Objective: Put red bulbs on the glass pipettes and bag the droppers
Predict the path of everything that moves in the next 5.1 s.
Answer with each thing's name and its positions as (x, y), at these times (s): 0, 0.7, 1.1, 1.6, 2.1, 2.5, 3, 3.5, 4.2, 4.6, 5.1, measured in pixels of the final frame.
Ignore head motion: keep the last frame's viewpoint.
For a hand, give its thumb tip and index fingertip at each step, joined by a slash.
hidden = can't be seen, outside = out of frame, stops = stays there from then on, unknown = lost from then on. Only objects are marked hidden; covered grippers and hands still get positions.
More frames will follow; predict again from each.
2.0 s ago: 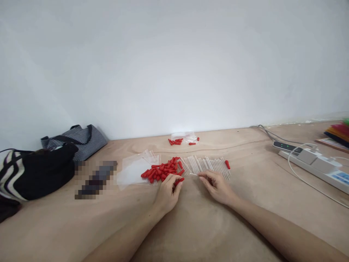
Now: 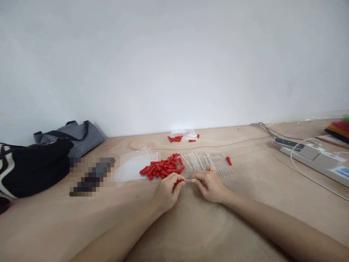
red rubber bulb: (179, 182) (179, 181) (179, 182) (202, 151) (210, 153) stops
clear glass pipette: (189, 180) (188, 180) (190, 182) (211, 156) (215, 163) stops
clear glass pipette: hidden hidden hidden hidden hidden hidden hidden (234, 158) (201, 168) (198, 169) (192, 174)
red rubber bulb: (228, 160) (228, 160) (228, 160) (228, 160) (228, 160) (228, 160) (228, 160) (231, 161) (202, 175) (193, 172) (193, 172)
left hand: (183, 181)/(185, 184) (184, 183)/(186, 181) (183, 182)/(184, 183) (174, 174)/(174, 170) (179, 172)/(179, 169) (180, 170)/(179, 170) (180, 179)/(180, 178) (179, 169)/(179, 168) (193, 180)/(192, 166) (182, 181)/(179, 177) (183, 180)/(177, 175)
right hand: (193, 179)/(194, 186) (191, 179)/(194, 189) (193, 180)/(192, 183) (211, 157)/(209, 159) (214, 160)/(212, 156) (209, 158)/(211, 159) (206, 159)/(209, 162) (233, 157)/(236, 154) (197, 168)/(200, 173) (200, 172)/(194, 173) (198, 179)/(193, 178)

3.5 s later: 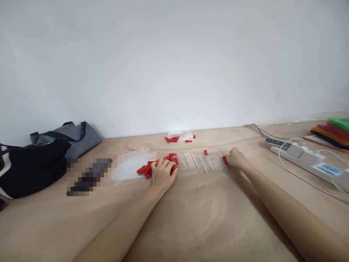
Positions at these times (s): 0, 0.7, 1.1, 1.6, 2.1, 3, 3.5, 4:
red rubber bulb: hidden hidden (177, 175) (176, 173) (173, 176) (173, 179) (174, 181) (170, 178)
clear glass pipette: (228, 157) (196, 167) (193, 168) (187, 172) (185, 176) (184, 178) (184, 179) (183, 176)
red rubber bulb: (225, 160) (197, 172) (189, 171) (189, 171) (189, 171) (189, 171) (189, 171) hidden
left hand: (176, 168)/(176, 167) (188, 178)/(188, 164) (178, 179)/(175, 175) (178, 178)/(173, 174) (181, 178)/(180, 175) (182, 182)/(181, 178) (182, 184)/(182, 179) (180, 176)/(181, 176)
right hand: (227, 156)/(230, 154) (193, 167)/(195, 171) (195, 170)/(190, 172) (193, 176)/(189, 177) (189, 180)/(186, 182) (190, 179)/(187, 181) (188, 180)/(186, 184) (188, 178)/(183, 178)

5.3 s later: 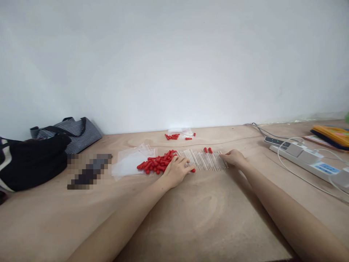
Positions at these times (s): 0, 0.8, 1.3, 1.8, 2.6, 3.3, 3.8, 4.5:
red rubber bulb: (193, 170) (170, 172) (173, 169) (173, 172) (175, 176) (177, 164) (199, 150) (199, 150)
clear glass pipette: (224, 157) (200, 162) (184, 171) (183, 173) (184, 176) (187, 166) (203, 159) (204, 161)
left hand: (190, 171)/(194, 169) (176, 174)/(174, 172) (177, 172)/(174, 169) (179, 174)/(179, 172) (180, 178)/(181, 177) (175, 171)/(175, 163) (169, 170)/(167, 165) (178, 157)/(177, 161)
right hand: (220, 155)/(225, 160) (198, 163)/(197, 164) (187, 175)/(182, 174) (187, 175)/(183, 177) (193, 176)/(186, 179) (193, 166)/(192, 168) (203, 157)/(202, 153) (221, 157)/(227, 161)

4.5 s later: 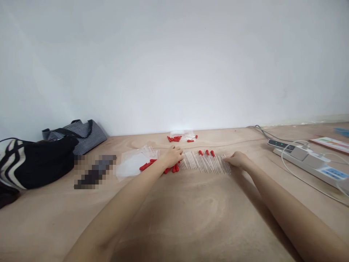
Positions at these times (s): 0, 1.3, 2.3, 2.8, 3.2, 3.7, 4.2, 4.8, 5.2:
red rubber bulb: hidden (176, 177) (177, 181) (178, 182) (178, 183) (178, 181) (177, 180) (204, 152) (203, 152)
clear glass pipette: (225, 160) (185, 177) (186, 180) (185, 182) (184, 183) (187, 181) (186, 180) (209, 160) (208, 162)
left hand: (180, 159)/(179, 163) (179, 181)/(181, 179) (179, 182)/(181, 184) (180, 182)/(181, 187) (180, 183)/(182, 188) (181, 183)/(182, 185) (179, 181)/(181, 183) (172, 176)/(175, 170) (172, 175)/(174, 172)
right hand: (224, 160)/(230, 164) (191, 179)/(186, 180) (196, 181)/(187, 183) (194, 181)/(187, 182) (190, 181)/(187, 185) (191, 179)/(190, 182) (189, 183)/(188, 183) (205, 157)/(206, 157) (223, 156)/(228, 162)

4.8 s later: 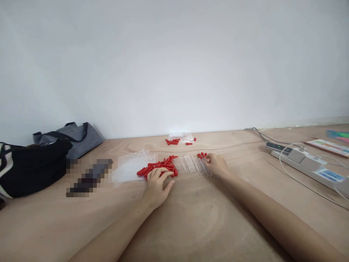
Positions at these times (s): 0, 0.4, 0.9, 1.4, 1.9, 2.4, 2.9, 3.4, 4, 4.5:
clear glass pipette: hidden (226, 165) (222, 164) (212, 166) (198, 169) (188, 182) (187, 186) (187, 190) (188, 185) (187, 190)
left hand: (171, 180)/(174, 175) (171, 180)/(173, 176) (175, 176)/(175, 172) (176, 172)/(175, 172) (177, 190)/(180, 186) (180, 184)/(181, 184) (181, 187)/(182, 189) (183, 191)/(183, 194) (179, 188)/(180, 187) (181, 191)/(177, 196)
right hand: (205, 160)/(205, 161) (223, 160)/(228, 165) (221, 163)/(223, 165) unknown

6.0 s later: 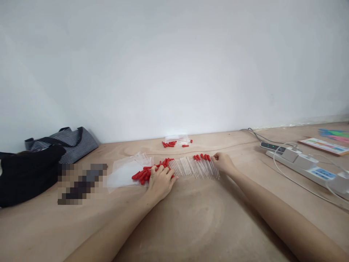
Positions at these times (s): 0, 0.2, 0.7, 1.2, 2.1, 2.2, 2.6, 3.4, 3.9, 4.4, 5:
red rubber bulb: hidden hidden (174, 189) (174, 186) (173, 187) (174, 189) (172, 189) (174, 190) (204, 154) (206, 157) (207, 158)
clear glass pipette: hidden (218, 163) (217, 164) (203, 166) (181, 187) (182, 188) (181, 188) (181, 188) (212, 161) (210, 166) (212, 169)
left hand: (176, 177)/(174, 176) (175, 176)/(173, 178) (172, 191)/(177, 190) (175, 187)/(176, 189) (175, 188)/(177, 191) (176, 189)/(177, 191) (176, 190)/(177, 192) (177, 189)/(178, 193) (168, 183)/(168, 178) (168, 185)/(169, 183) (163, 172)/(166, 172)
right hand: (212, 159)/(212, 163) (216, 162)/(220, 167) (215, 162)/(218, 165) (203, 165)/(203, 168) (187, 187)/(183, 190) (187, 187)/(183, 189) (185, 186)/(181, 190) (186, 188)/(184, 191) (209, 160)/(208, 160) (203, 162)/(204, 161) (218, 168)/(222, 172)

